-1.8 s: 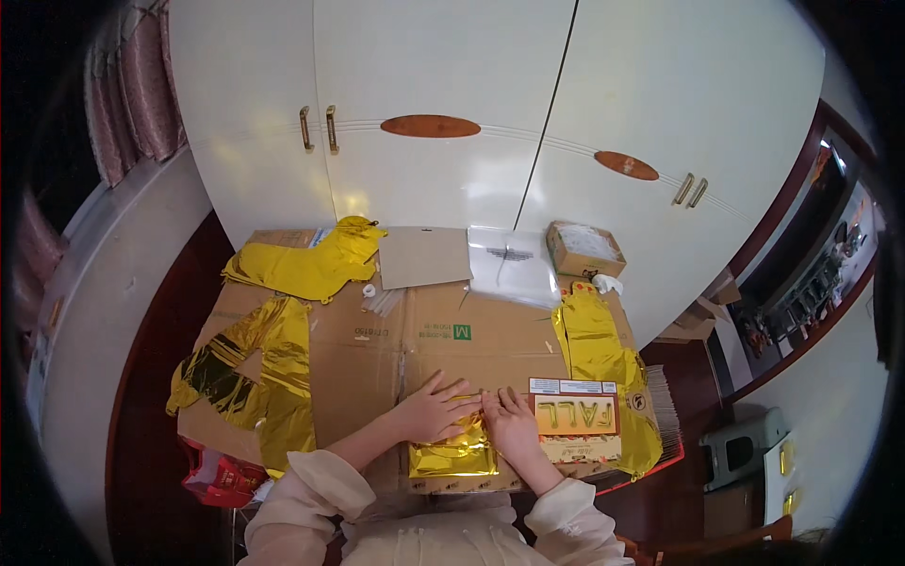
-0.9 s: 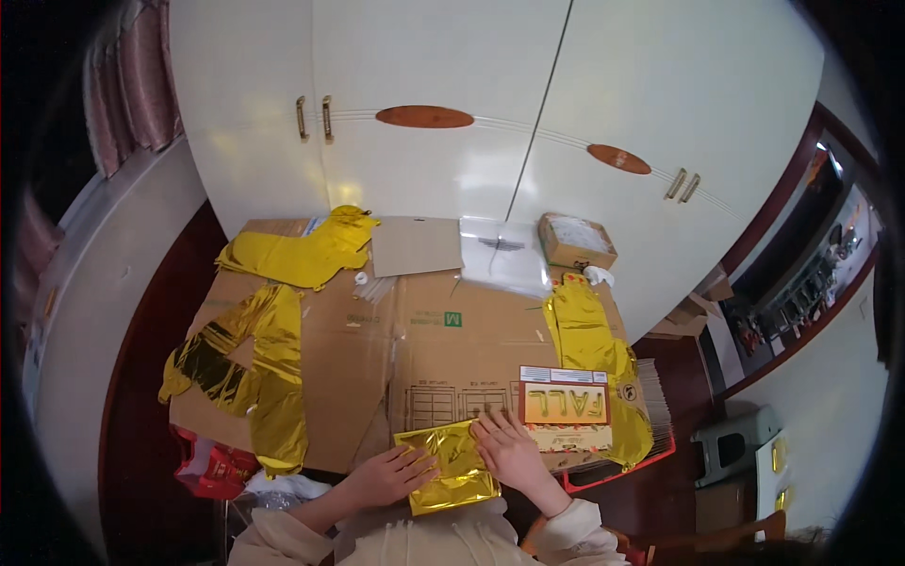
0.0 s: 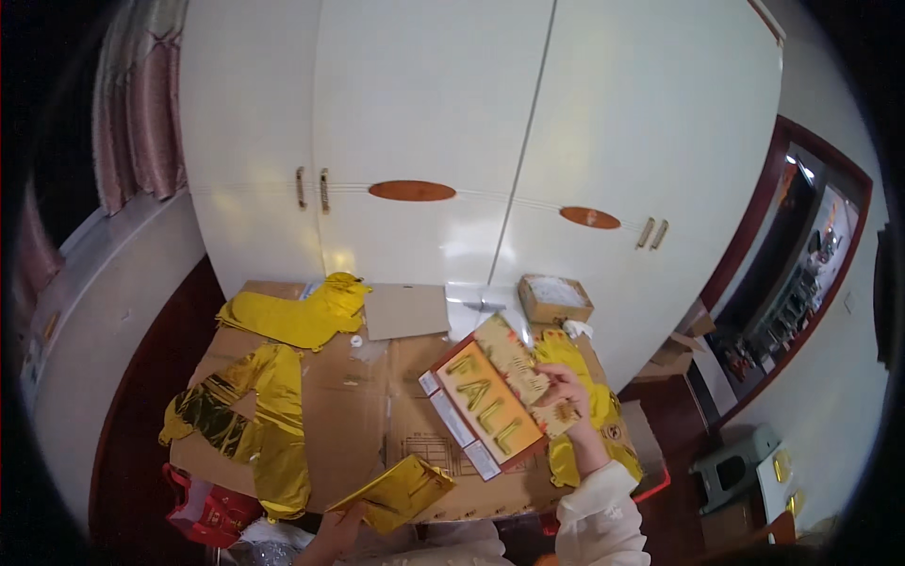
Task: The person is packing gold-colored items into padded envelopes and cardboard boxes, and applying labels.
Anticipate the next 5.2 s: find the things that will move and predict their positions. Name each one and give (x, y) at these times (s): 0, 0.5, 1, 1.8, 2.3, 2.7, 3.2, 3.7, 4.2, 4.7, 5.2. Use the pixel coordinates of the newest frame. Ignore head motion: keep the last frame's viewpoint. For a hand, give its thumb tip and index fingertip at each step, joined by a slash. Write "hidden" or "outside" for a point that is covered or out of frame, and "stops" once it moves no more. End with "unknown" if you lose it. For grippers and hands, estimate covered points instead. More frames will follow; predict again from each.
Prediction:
folded gold foil balloon: (399, 492) (346, 442) (334, 447) (366, 458) (405, 470) (401, 471) (401, 473) (400, 473) (402, 476) (387, 467) (392, 473)
FALL printed backing card: (498, 393) (399, 395) (400, 396) (411, 455) (411, 471) (412, 470) (410, 471) (407, 472) (408, 475) (393, 461) (396, 467)
left hand: (357, 501)/(367, 499) (316, 478)/(320, 460) (306, 480)/(308, 464) (354, 484)/(362, 475) (400, 497)/(408, 486) (403, 498)/(409, 488) (362, 492)/(346, 466) (373, 461)/(363, 451) (372, 484)/(372, 479) (360, 497)/(359, 490) (367, 503)/(364, 493)
right hand: (533, 411)/(537, 407) (437, 405)/(441, 402) (425, 398)/(428, 395) (436, 426)/(434, 390) (448, 445)/(449, 418) (418, 480)/(415, 447) (416, 482)/(413, 449) (413, 482)/(409, 449) (415, 483)/(406, 450) (487, 341)/(485, 327) (493, 348)/(492, 338)

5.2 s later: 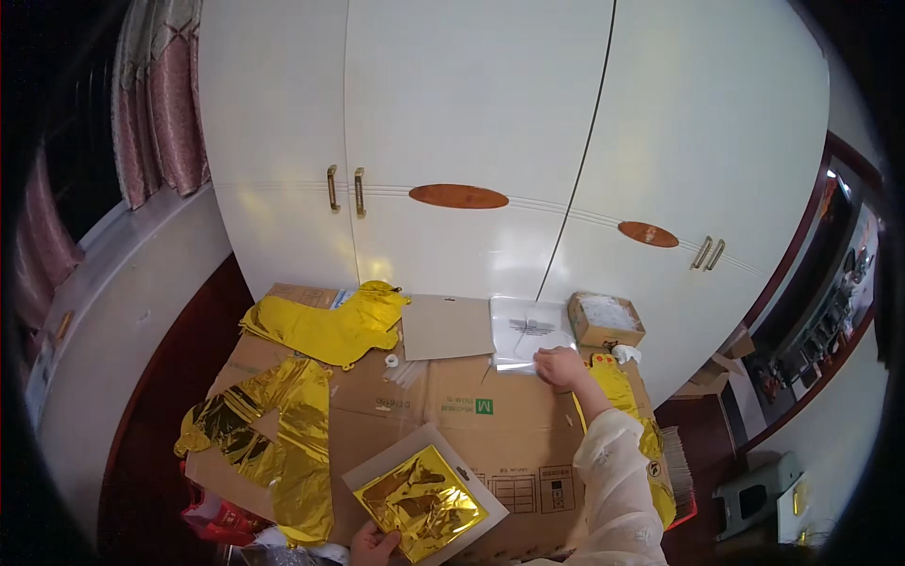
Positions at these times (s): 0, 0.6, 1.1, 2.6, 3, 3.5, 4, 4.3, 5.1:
folded gold foil balloon: (420, 502) (415, 499) (423, 486) (408, 516) (417, 523) (385, 511) (359, 507) (387, 522) (394, 515)
FALL printed backing card: (426, 499) (418, 495) (427, 484) (414, 512) (423, 520) (391, 508) (363, 505) (393, 519) (399, 511)
clear plastic bag with warning text: (532, 334) (521, 338) (531, 339) (522, 402) (523, 433) (480, 451) (479, 458) (478, 452) (521, 338)
left hand: (391, 533)/(389, 522) (393, 531)/(393, 522) (401, 521)/(402, 516) (386, 544)/(386, 532) (389, 551)/(389, 542) (364, 541)/(361, 528) (340, 542)/(335, 525) (363, 555)/(360, 540) (378, 546)/(379, 535)
right hand: (535, 370)/(535, 358) (553, 342)/(557, 340) (610, 313)/(609, 307) (513, 425)/(514, 417) (494, 481)/(502, 456) (466, 544)/(461, 511) (444, 561)/(437, 533) (493, 443)/(496, 422) (524, 354)/(529, 332)

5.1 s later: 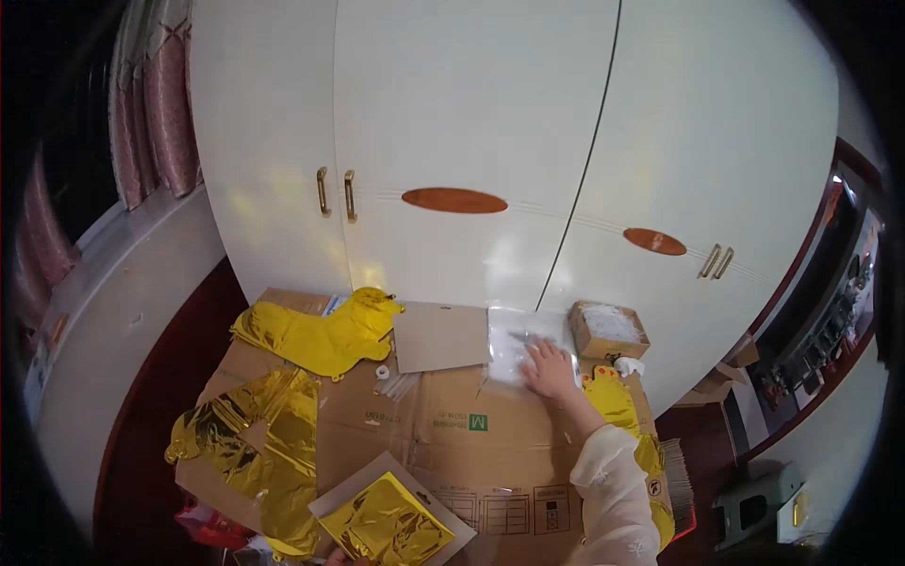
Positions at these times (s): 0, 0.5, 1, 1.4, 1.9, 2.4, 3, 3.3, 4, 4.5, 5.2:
folded gold foil balloon: (386, 526) (372, 528) (365, 539) outside outside (402, 550) (412, 545) (413, 540) (430, 523) (429, 526) (435, 522)
FALL printed backing card: (392, 524) (377, 524) (369, 536) (407, 565) outside (409, 549) (418, 542) (423, 537) (430, 522) stops
clear plastic bag with warning text: (529, 348) (520, 368) (476, 483) (483, 481) (485, 480) (482, 485) (474, 492) (454, 498) (437, 512) stops
left hand: (368, 557)/(370, 546) (348, 559)/(345, 542) outside/(340, 556) outside outside outside/(376, 563) outside/(395, 563) outside/(402, 558) (416, 561)/(414, 555) (410, 563)/outside (419, 564)/outside
right hand: (531, 365)/(537, 342) (507, 396)/(501, 378) (466, 539)/(462, 514) (462, 527)/(463, 507) (469, 521)/(467, 513) (461, 527)/(461, 522) (450, 531)/(457, 528) (434, 541)/(441, 539) (411, 564)/(410, 556) outside outside

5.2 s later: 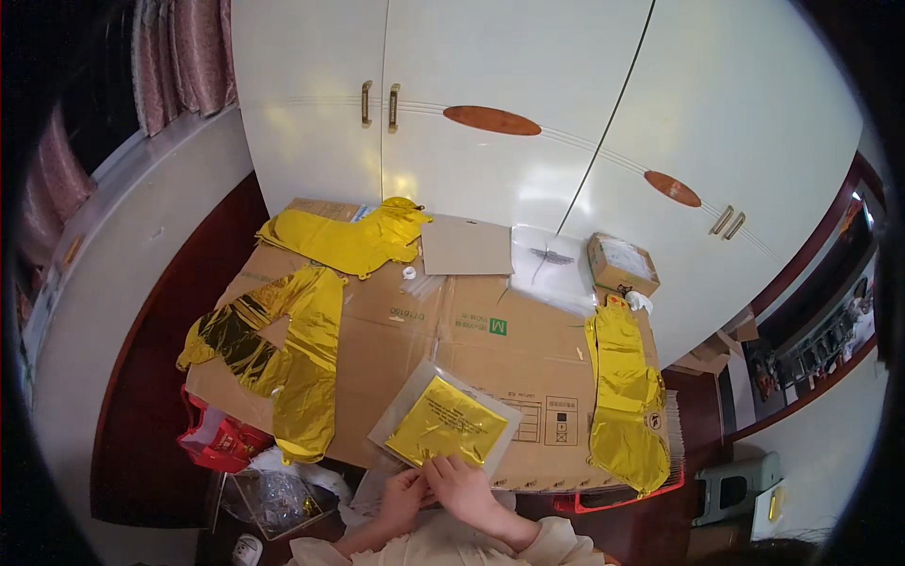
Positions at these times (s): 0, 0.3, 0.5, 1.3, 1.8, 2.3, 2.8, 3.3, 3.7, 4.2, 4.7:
folded gold foil balloon: (445, 429) (439, 436) (439, 448) (432, 454) (437, 449) (440, 434) (448, 429) (453, 420) (453, 415) (457, 413) (459, 410)
FALL printed backing card: (445, 427) (440, 433) (440, 445) (437, 450) (440, 445) (441, 430) (447, 424) (453, 416) (452, 411) stops
clear plastic bag with warning text: (450, 420) (445, 426) (444, 441) (442, 444) (442, 443) (441, 430) (447, 424) (453, 416) (452, 411) stops
left hand: (426, 474)/(436, 477) (420, 477)/(423, 470) (407, 486)/(413, 479) (391, 484)/(398, 478) (400, 477)/(403, 475) (418, 472)/(425, 472) (421, 465)/(430, 468) (427, 452)/(434, 451) (430, 464)/(439, 459) (409, 448)/(412, 429) (407, 442)/(412, 428)
right hand: (434, 482)/(436, 474) (453, 465)/(458, 450) (512, 408)/(510, 395) (493, 426)/(485, 426) (485, 427)/(481, 425) (448, 526)/(435, 512) (437, 512)/(438, 500) (442, 504)/(444, 495) (453, 506)/(453, 492) (476, 469)/(479, 454) (481, 464)/(482, 452)

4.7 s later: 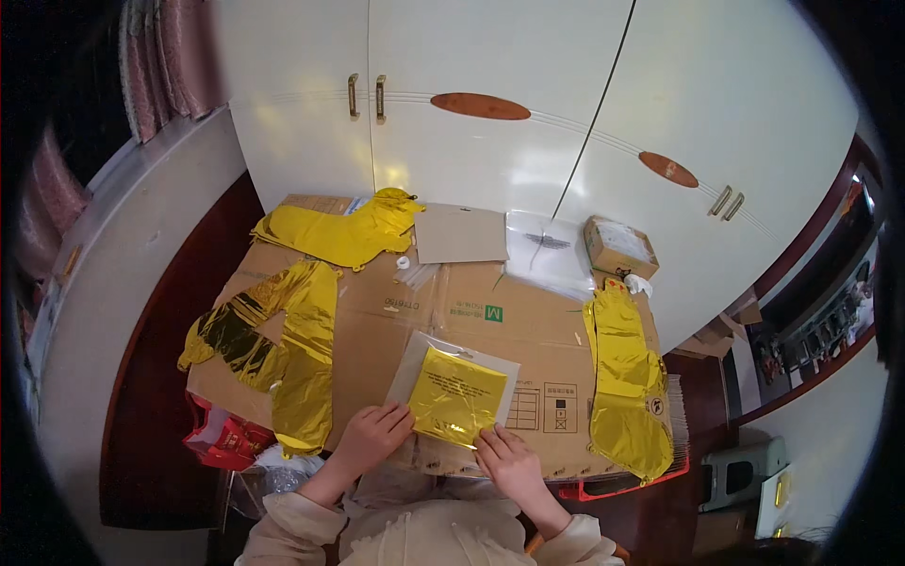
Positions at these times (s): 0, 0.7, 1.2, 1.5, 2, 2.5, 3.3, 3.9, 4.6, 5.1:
folded gold foil balloon: (457, 399) (472, 389) (477, 369) (477, 359) (477, 352) (474, 361) (468, 382) (474, 391) stops
FALL printed backing card: (454, 396) (469, 388) (473, 372) (470, 362) (471, 355) (466, 366) (465, 382) (471, 389) stops
clear plastic bag with warning text: (454, 396) (469, 388) (473, 367) (474, 358) (474, 351) (471, 360) (465, 379) (471, 389) stops
small white ribbon roll: (403, 262) (403, 262) (403, 262) (421, 297) (469, 383) (479, 396) hidden hidden hidden hidden
thin clear plastic straw: hidden hidden hidden hidden hidden hidden hidden hidden (400, 399) (404, 422)
left hand: (406, 432)/(409, 418) (435, 424)/(445, 413) (413, 303)/(409, 299) (406, 265)/(402, 262) (452, 388)/(455, 382) (484, 453)/(479, 411) (477, 461)/(465, 425) (405, 284)/(401, 283) (390, 404)/(380, 405) (401, 440)/(390, 444)
right hand: (480, 453)/(481, 441) (489, 442)/(489, 426) (504, 408)/(502, 400) (505, 395)/(508, 390) (502, 383)/(508, 379) (494, 396)/(501, 395) (485, 428)/(487, 423) (452, 408)/(457, 380) (433, 426)/(446, 381) (434, 429)/(443, 389)

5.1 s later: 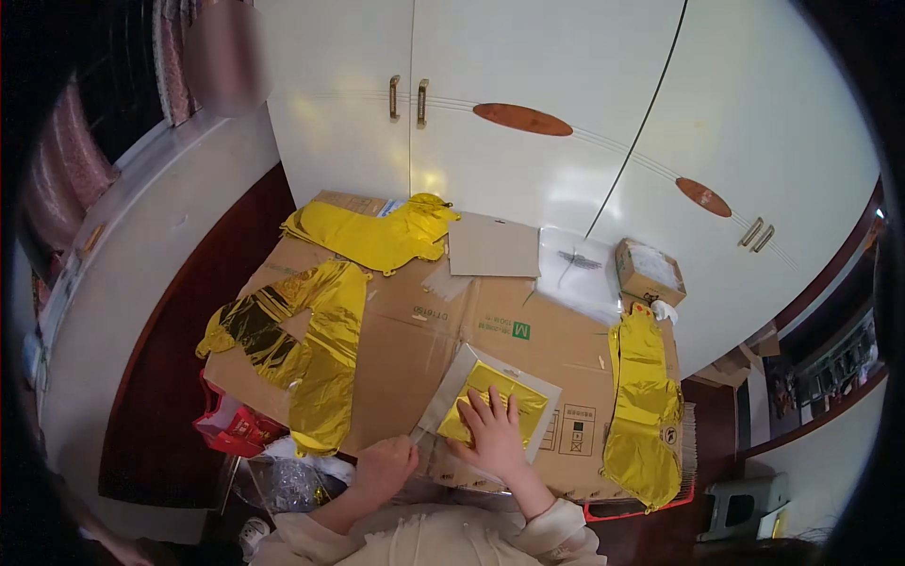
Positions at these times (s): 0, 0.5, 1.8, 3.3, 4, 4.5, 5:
folded gold foil balloon: (493, 406) (500, 413) (510, 417) (494, 440) (495, 436) (494, 426) (504, 428)
FALL printed backing card: (491, 405) (498, 410) (506, 414) (491, 437) (491, 433) (490, 422) (503, 425)
clear plastic bag with warning text: (491, 405) (498, 410) (506, 414) (491, 437) (491, 433) (490, 422) (503, 425)
thin clear plastic straw: (421, 432) (437, 415) hidden hidden hidden hidden hidden
left hand: (416, 449)/(405, 452) (435, 447)/(431, 439) (428, 464)/(440, 448) (432, 462)/(428, 458) (445, 492)/(447, 456) (453, 431)/(426, 376) (447, 433)/(427, 371)
right hand: (451, 441)/(464, 402) (462, 453)/(467, 410) (483, 475)/(489, 472) (531, 482)/(539, 478) (541, 497)/(539, 471) (530, 444)/(536, 426) (538, 444)/(542, 425)

